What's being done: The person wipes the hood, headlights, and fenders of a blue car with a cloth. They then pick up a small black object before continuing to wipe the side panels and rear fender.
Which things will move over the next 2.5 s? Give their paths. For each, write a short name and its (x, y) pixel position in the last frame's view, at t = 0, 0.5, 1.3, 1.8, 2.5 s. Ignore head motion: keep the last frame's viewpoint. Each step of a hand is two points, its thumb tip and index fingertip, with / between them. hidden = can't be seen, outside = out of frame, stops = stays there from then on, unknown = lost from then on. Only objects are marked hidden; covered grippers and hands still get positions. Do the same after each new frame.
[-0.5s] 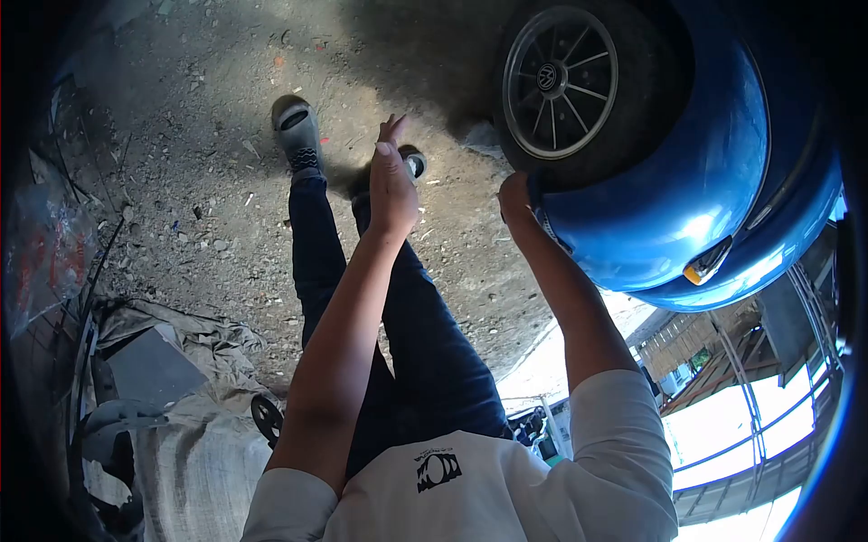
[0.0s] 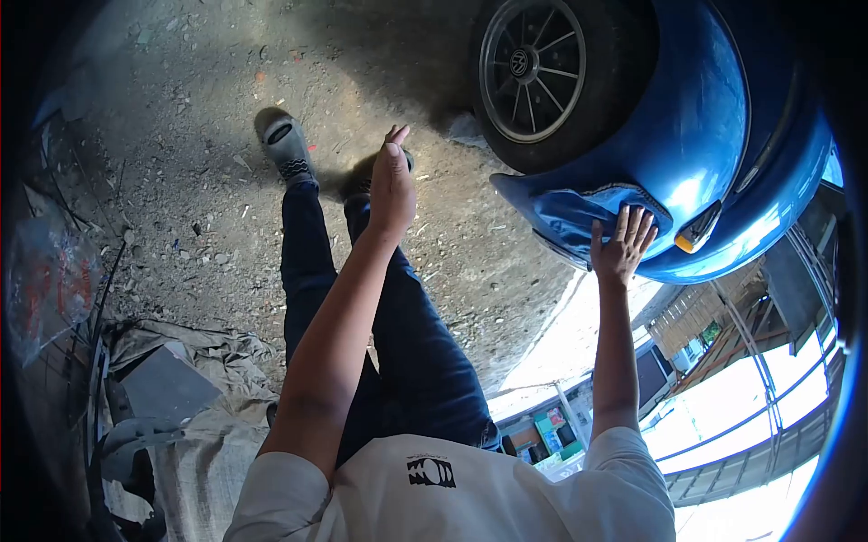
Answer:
dark blue cloth: (597, 220) (556, 221) (716, 182) (731, 130) (727, 36)
left hand: (390, 145)/(405, 127) (441, 149)/(445, 142) (736, 167)/(744, 133) (742, 89)/(746, 66) (721, 18)/(714, 1)
right hand: (595, 221)/(626, 201) (558, 220)/(591, 228) (718, 183)/(733, 169) (746, 147)/(757, 130) (732, 39)/(733, 26)

